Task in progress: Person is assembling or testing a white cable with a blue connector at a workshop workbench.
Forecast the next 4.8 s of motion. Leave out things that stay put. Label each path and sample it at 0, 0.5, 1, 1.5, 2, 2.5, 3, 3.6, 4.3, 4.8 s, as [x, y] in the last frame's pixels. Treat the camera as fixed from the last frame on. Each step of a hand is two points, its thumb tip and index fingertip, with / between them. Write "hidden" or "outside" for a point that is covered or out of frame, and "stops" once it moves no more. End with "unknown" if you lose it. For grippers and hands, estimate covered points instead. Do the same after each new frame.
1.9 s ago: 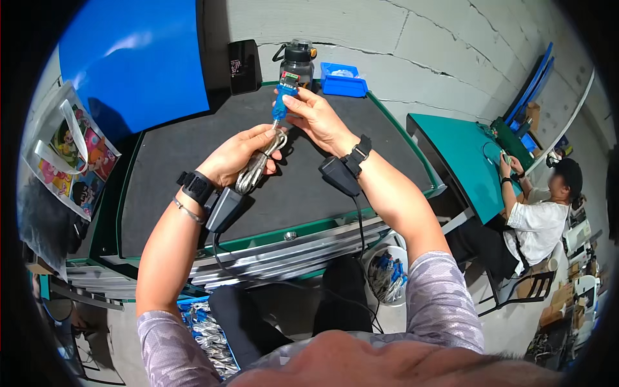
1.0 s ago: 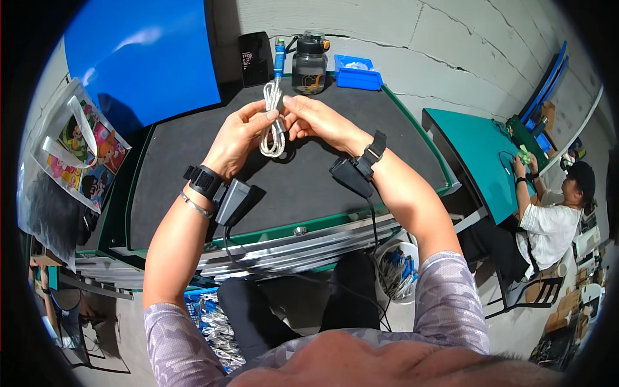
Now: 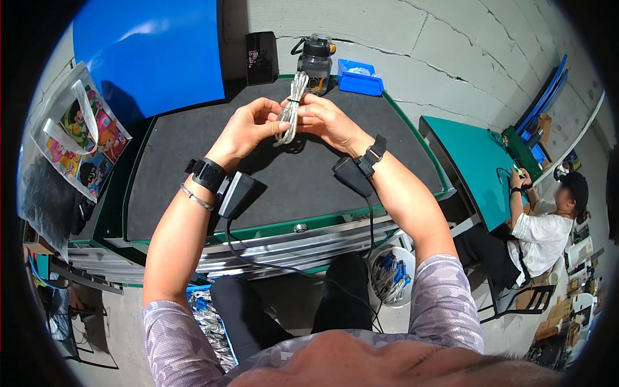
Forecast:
coiled white cable with blue connector: [292, 106] [295, 117] [298, 114] [283, 128] [275, 122] [281, 147] [273, 146] [281, 145] [268, 135] [272, 134]
small green and black terminal adapter: hidden hidden hidden [272, 60] [309, 55] [311, 82] [310, 91] [357, 78] [318, 81] [324, 75]
left hand: [288, 126]/[284, 115] [285, 123]/[288, 124] [283, 115]/[289, 122] [281, 105]/[282, 103] [279, 103]/[290, 101] [300, 131]/[303, 136] [295, 124]/[294, 134] [299, 122]/[304, 133] [282, 115]/[289, 112] [282, 107]/[294, 110]
right hand: [295, 109]/[285, 104] [293, 106]/[290, 116] [297, 104]/[290, 114] [286, 122]/[269, 130] [328, 73]/[305, 79] [317, 78]/[298, 89] [314, 87]/[304, 97] [372, 71]/[354, 75] [333, 77]/[311, 73] [337, 74]/[317, 67]

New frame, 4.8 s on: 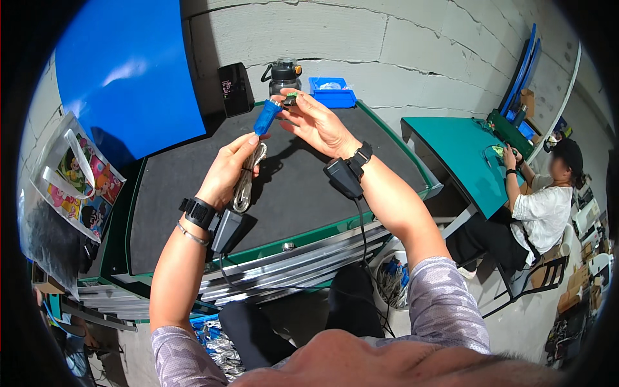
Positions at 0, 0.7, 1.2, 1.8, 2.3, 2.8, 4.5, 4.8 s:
coiled white cable with blue connector: [251, 163] [252, 164] [251, 162] [252, 165] [254, 168] [268, 163] [281, 124] [279, 123]
small green and black terminal adapter: [290, 99] [288, 99] [288, 99] [288, 102] [286, 105] [299, 101] [325, 103] [322, 102]
left hand: [255, 136]/[268, 136] [261, 141]/[271, 145] [260, 142]/[270, 147] [261, 141]/[270, 147] [262, 145]/[271, 151] [259, 141]/[275, 147] [249, 132]/[264, 144] [253, 137]/[260, 134]
right hand: [301, 96]/[283, 92] [297, 101]/[285, 91] [294, 102]/[281, 92] [294, 105]/[279, 95] [289, 110]/[277, 98] [302, 98]/[294, 96] [286, 110]/[275, 114] [287, 109]/[276, 116]

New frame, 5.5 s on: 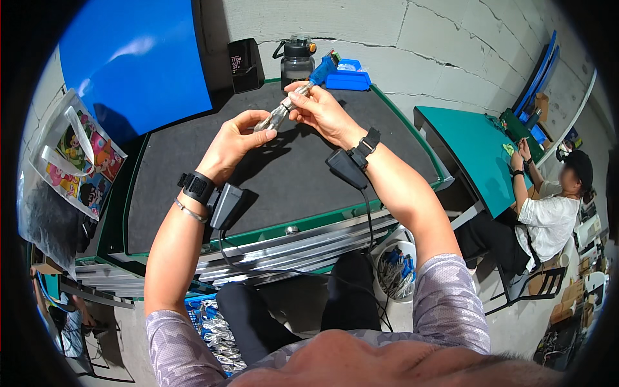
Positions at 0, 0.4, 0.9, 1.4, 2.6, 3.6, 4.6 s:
coiled white cable with blue connector: [288, 104] [289, 101] [292, 105] [279, 111] [279, 122] [275, 112] [275, 112]
small green and black terminal adapter: [335, 57] [347, 53] [344, 51] [345, 73] [350, 81] [346, 98] [349, 96]
left hand: [275, 133]/[273, 119] [273, 129]/[274, 120] [274, 127]/[277, 119] [276, 139]/[269, 121] [274, 122]/[286, 132] [279, 141]/[270, 135] [280, 137]/[276, 142]
right hand: [294, 93]/[288, 92] [292, 91]/[286, 85] [292, 91]/[286, 85] [296, 86]/[280, 95] [296, 88]/[279, 98] [288, 98]/[275, 98] [277, 116]/[267, 113]

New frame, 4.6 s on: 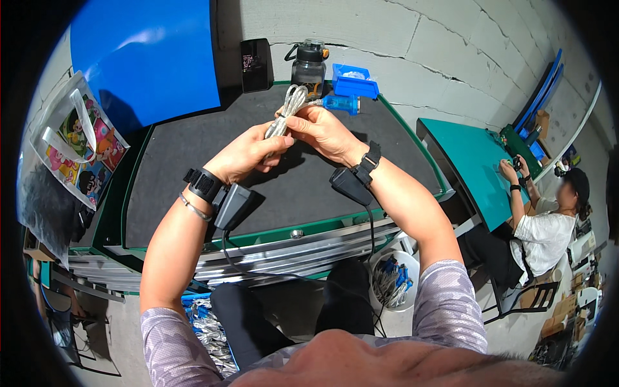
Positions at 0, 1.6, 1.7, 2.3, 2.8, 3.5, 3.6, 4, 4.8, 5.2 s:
coiled white cable with blue connector: [286, 114] [286, 117] [283, 117] [114, 239] [202, 364] [204, 361] hidden hidden hidden hidden
small green and black terminal adapter: [361, 104] [353, 92] [351, 96] hidden hidden hidden hidden hidden hidden hidden
left hand: [291, 140]/[286, 145] [291, 140]/[289, 140] [289, 138]/[287, 138] [129, 223]/[126, 215] [197, 364]/[203, 368] [210, 359]/[212, 357] [192, 343]/[194, 341] [186, 262]/[188, 253] [224, 164]/[216, 149] [232, 169]/[226, 155]
right hand: [289, 119]/[278, 115] [308, 93]/[283, 119] [304, 97]/[282, 123] [298, 116]/[299, 127] [297, 119]/[297, 124] [304, 115]/[303, 118] [315, 101]/[312, 97] [375, 127]/[367, 126] [374, 283]/[374, 289] [388, 294]/[389, 296]

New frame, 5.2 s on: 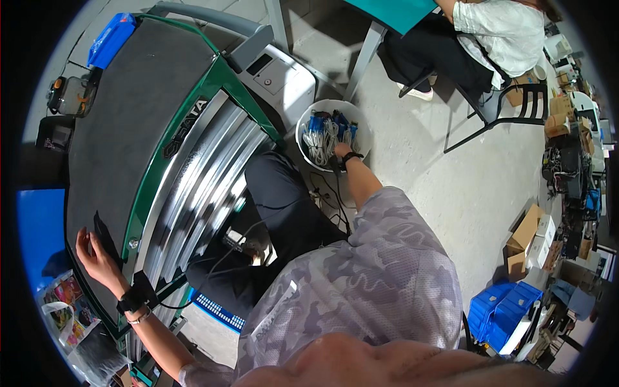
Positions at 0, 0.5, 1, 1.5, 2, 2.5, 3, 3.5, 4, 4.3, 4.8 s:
coiled white cable with blue connector: [331, 141] [325, 99] [62, 96] [53, 183] [68, 160] [75, 173] [72, 167] [78, 167] [76, 164] [73, 166] [67, 159]
left hand: [89, 237]/[81, 232] [76, 209]/[71, 198] [73, 176]/[79, 146] [49, 176]/[53, 170] [75, 172]/[70, 163] [77, 169]/[85, 162] [64, 169]/[74, 162] [76, 165]/[83, 164] [70, 165]/[78, 153] [62, 168]/[74, 153] [76, 176]/[79, 173]
right hand: [329, 152]/[331, 153] [333, 117]/[325, 112] [81, 110]/[83, 104] [55, 161]/[62, 154] [53, 125]/[59, 144] [50, 142]/[53, 138] [51, 117]/[50, 119] [54, 100]/[49, 127] [54, 117]/[57, 137] [52, 130]/[58, 150] [51, 130]/[56, 141]

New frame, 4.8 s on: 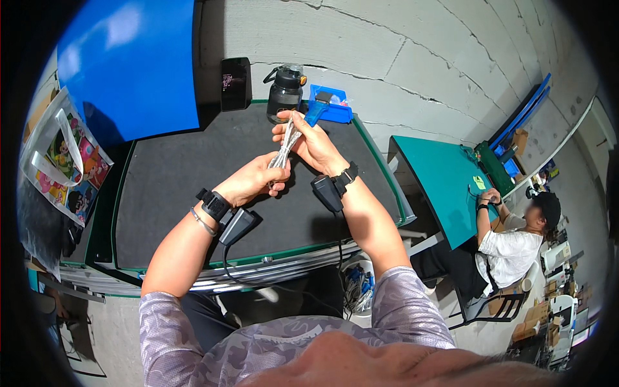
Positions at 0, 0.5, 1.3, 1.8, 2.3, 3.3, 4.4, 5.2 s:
coiled white cable with blue connector: [286, 147] [299, 149] [282, 137] [288, 142] [288, 141] [270, 153] [270, 159] [271, 164]
left hand: [291, 173]/[287, 170] [297, 171]/[304, 169] [290, 168]/[275, 157] [272, 140]/[282, 152] [279, 145]/[290, 159] [269, 136]/[263, 126] [255, 131]/[261, 131] [265, 130]/[268, 129]
right hand: [299, 112]/[281, 117] [313, 106]/[287, 114] [300, 112]/[282, 119] [303, 111]/[283, 119] [307, 109]/[283, 113] [279, 130]/[267, 137] [271, 144]/[262, 143] [266, 151]/[262, 143]

